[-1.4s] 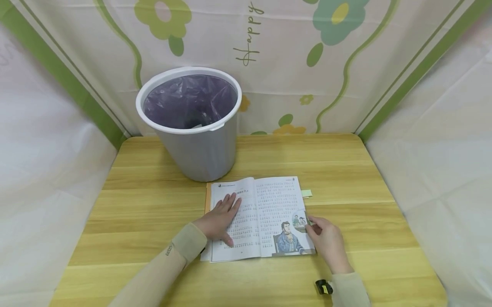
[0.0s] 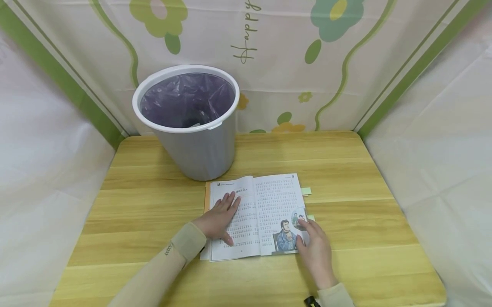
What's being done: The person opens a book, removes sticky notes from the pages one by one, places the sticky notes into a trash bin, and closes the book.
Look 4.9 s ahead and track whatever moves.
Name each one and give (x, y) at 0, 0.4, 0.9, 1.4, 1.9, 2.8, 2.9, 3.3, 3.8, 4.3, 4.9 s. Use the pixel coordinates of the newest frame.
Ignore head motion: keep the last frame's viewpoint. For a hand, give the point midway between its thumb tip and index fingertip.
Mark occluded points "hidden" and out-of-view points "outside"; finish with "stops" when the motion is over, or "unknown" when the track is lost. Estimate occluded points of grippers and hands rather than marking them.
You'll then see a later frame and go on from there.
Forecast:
right hand: (300, 232) (301, 230) (300, 228) (300, 226) (301, 227) (293, 226) (288, 228) (277, 232) (272, 236) (264, 239) (254, 242)

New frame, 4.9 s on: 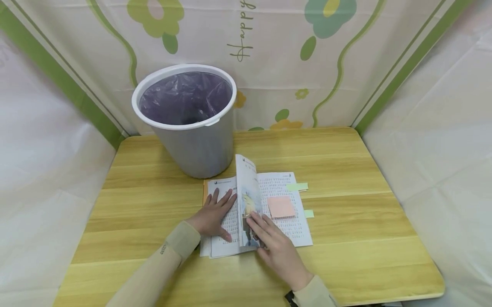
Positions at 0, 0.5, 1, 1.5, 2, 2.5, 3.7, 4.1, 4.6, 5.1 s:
left hand: (233, 219) (217, 217) (202, 207) (217, 193) (241, 194) (243, 196) (259, 215) (262, 216) unknown
right hand: (253, 235) (243, 237) (239, 241) (236, 245) (243, 245) (250, 247) (264, 242) (283, 230) (282, 216) (279, 215)

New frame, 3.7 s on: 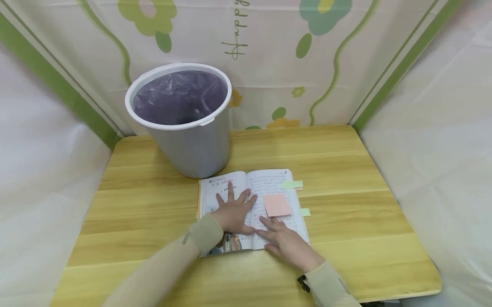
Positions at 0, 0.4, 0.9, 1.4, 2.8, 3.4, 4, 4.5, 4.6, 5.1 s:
pink square sticky note: (277, 205) (277, 205) (278, 205) (278, 207) (277, 202) (278, 201) (278, 199) (280, 197) (281, 196) (285, 195)
right hand: (261, 242) (279, 230) (279, 215) (276, 214) (277, 209) (278, 207) (280, 205) (285, 204) (285, 203) (292, 200)

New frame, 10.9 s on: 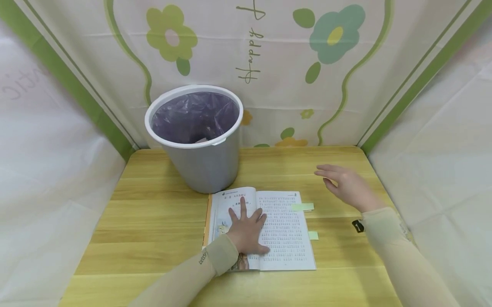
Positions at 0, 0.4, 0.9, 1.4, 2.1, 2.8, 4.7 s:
light green sticky note strip: (303, 206) (303, 206) (303, 206) (302, 206) (300, 207) (299, 206) (300, 193)
right hand: (322, 178) (321, 196) (316, 207) (311, 211) (305, 210) (304, 210) (308, 198)

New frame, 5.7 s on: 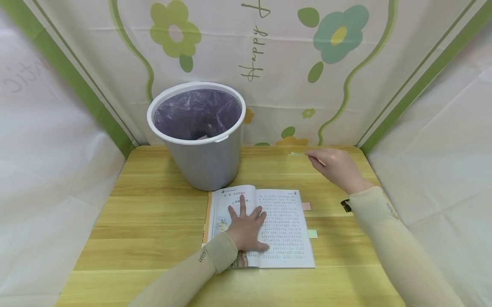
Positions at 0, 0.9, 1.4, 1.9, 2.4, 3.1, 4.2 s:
light green sticky note strip: (300, 153) (259, 116) (220, 113) (204, 117) hidden hidden hidden
right hand: (310, 157) (268, 116) (229, 109) (212, 112) (212, 115) (242, 104) (306, 219)

